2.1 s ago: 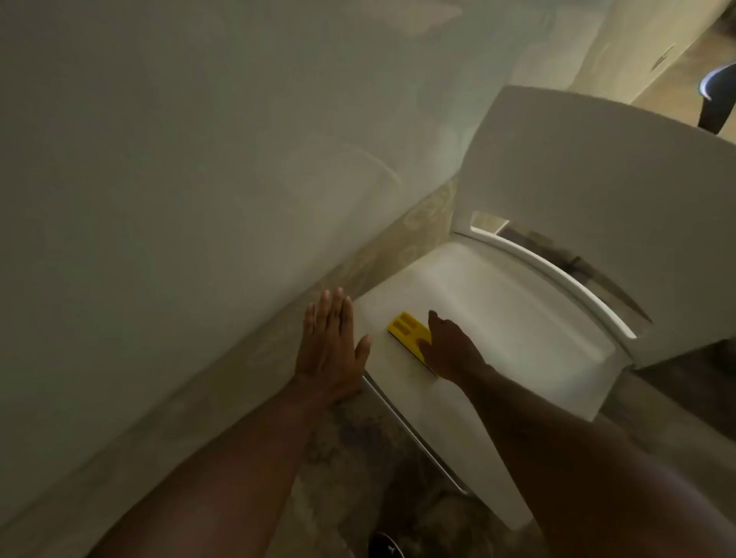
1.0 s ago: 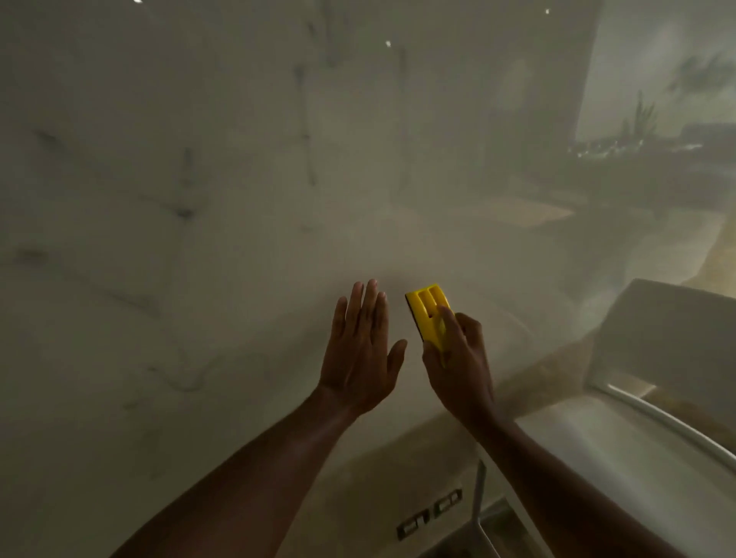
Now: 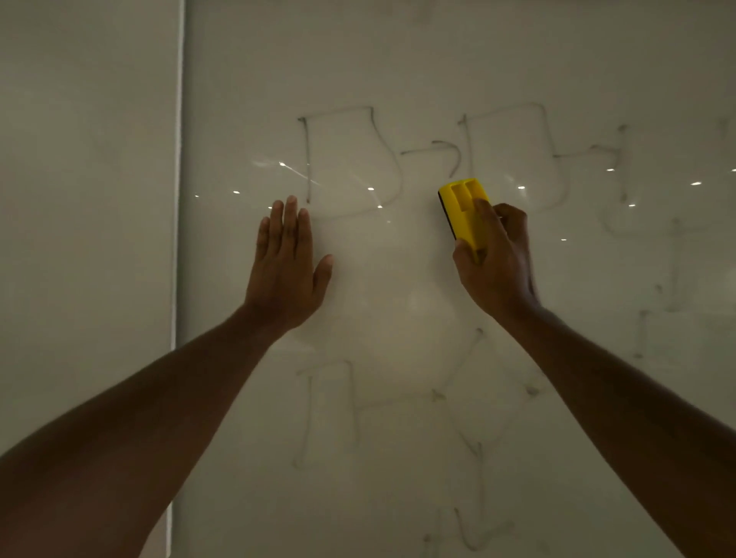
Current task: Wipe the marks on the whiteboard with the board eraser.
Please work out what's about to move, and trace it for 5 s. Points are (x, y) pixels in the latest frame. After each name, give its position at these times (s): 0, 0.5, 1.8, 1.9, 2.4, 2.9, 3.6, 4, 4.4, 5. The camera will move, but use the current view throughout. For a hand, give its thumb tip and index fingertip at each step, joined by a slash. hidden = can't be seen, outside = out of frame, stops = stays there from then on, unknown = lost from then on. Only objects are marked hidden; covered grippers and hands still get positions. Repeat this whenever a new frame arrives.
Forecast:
yellow board eraser: (466, 215) (376, 210) (295, 152) (292, 164) (312, 102) (450, 107) (454, 149) (498, 156) (621, 140) (610, 151)
left hand: (328, 254)/(298, 212) (298, 263)/(271, 226) (306, 269)/(271, 224) (305, 269)/(271, 224) (305, 270)/(271, 225) (315, 266)/(281, 225) (414, 217)/(378, 182) (418, 212)/(384, 180) (418, 213)/(385, 181) (515, 210)/(487, 177)
right hand: (463, 246)/(480, 197) (377, 246)/(376, 204) (312, 175)/(285, 142) (309, 178)/(285, 152) (336, 127)/(311, 92) (450, 146)/(447, 92) (470, 173)/(451, 136) (511, 188)/(499, 145) (606, 179)/(624, 130) (611, 185)/(611, 135)

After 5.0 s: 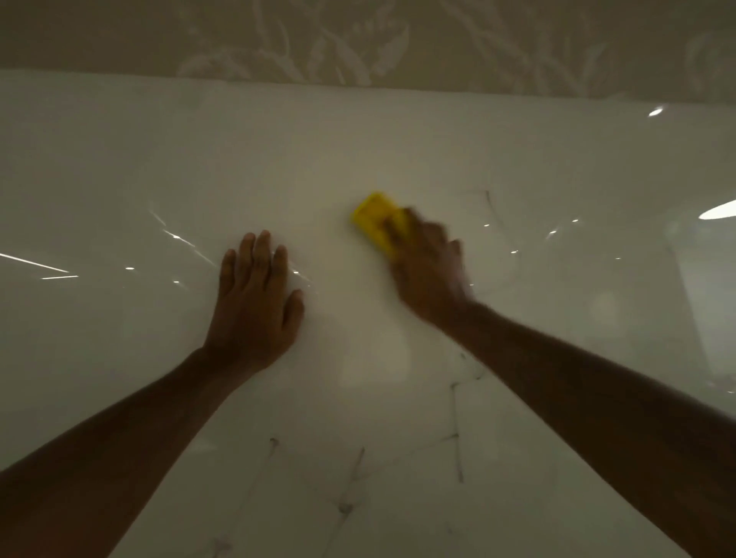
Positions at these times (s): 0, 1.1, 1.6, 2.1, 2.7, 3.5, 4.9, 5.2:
yellow board eraser: (384, 224) (485, 263) (528, 273) (474, 287) (161, 326) outside (391, 393) outside
left hand: (296, 291)/(274, 255) (299, 287)/(274, 249) (295, 294)/(272, 254) (174, 312)/(157, 271) outside outside (206, 396)/(193, 348) (253, 374)/(240, 329)
right hand: (394, 256)/(380, 210) (486, 296)/(490, 255) (516, 305)/(532, 265) (452, 318)/(471, 278) (177, 370)/(148, 330) outside (400, 429)/(392, 392) outside

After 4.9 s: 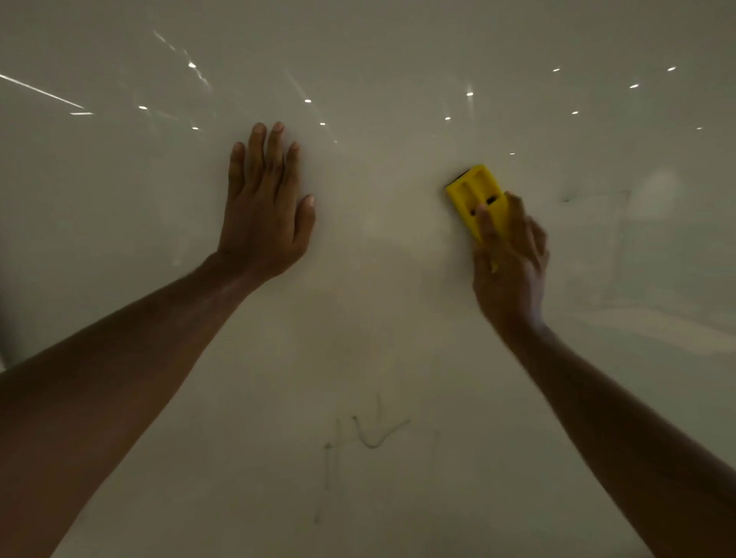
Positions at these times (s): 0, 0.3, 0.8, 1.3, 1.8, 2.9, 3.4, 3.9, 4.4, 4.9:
yellow board eraser: (481, 205) (437, 343) (483, 312) (538, 213) (636, 133) (637, 226) (610, 225) (446, 240) (404, 328) (377, 433)
left hand: (305, 192)/(287, 143) (348, 175)/(333, 126) (408, 173)/(392, 125) (436, 165)/(421, 118) (435, 167)/(421, 120) (391, 215)/(380, 167) (312, 223)/(296, 177) (232, 282)/(209, 240) (233, 293)/(211, 251) (230, 297)/(207, 255)
right hand: (483, 239)/(483, 203) (463, 350)/(435, 342) (507, 327)/(479, 316) (552, 239)/(535, 213) (627, 167)/(642, 118) (619, 258)/(644, 224) (586, 252)/(612, 216) (446, 281)/(444, 244) (416, 352)/(407, 328) (401, 445)/(375, 433)

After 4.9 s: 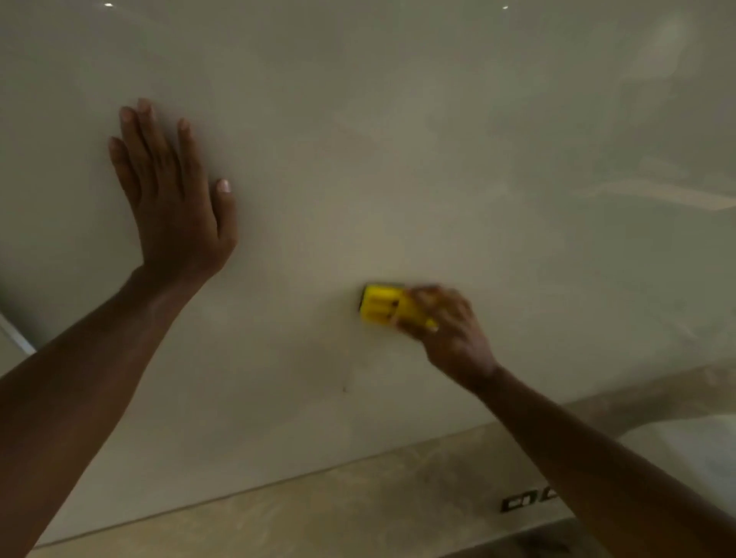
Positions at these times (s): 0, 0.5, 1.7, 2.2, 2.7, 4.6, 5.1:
yellow board eraser: (394, 307) (344, 383) (416, 394) (408, 292) (393, 133) (398, 347) (497, 136)
left hand: (211, 175)/(168, 121) (207, 178)/(165, 126) (212, 185)/(171, 132) (214, 186)/(173, 136) (185, 135)/(133, 72) (153, 119)/(102, 55) unknown
right hand: (418, 316)/(393, 307) (370, 385)/(343, 391) (442, 393)/(414, 397) (421, 318)/(407, 298) (415, 175)/(396, 142) (438, 365)/(398, 350) unknown

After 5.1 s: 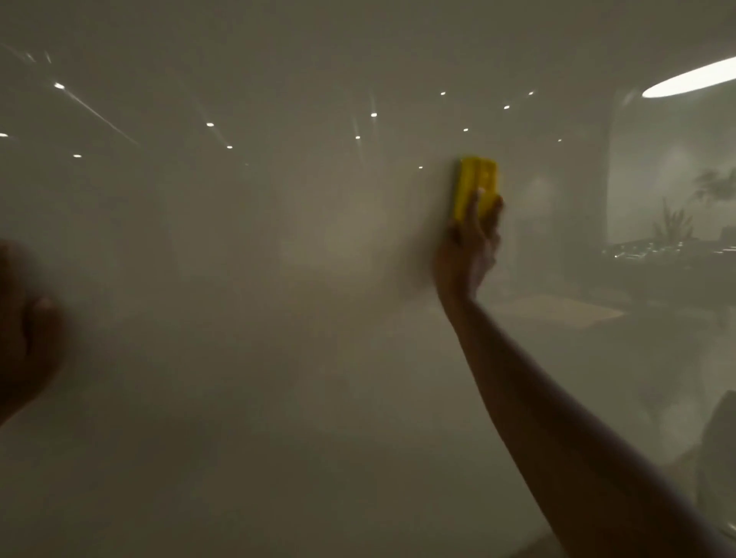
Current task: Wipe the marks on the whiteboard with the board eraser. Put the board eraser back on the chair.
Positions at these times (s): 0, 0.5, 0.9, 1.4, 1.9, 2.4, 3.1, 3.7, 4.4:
yellow board eraser: (366, 308) (444, 56) (79, 91) outside (93, 186) (263, 416) (433, 475) outside outside

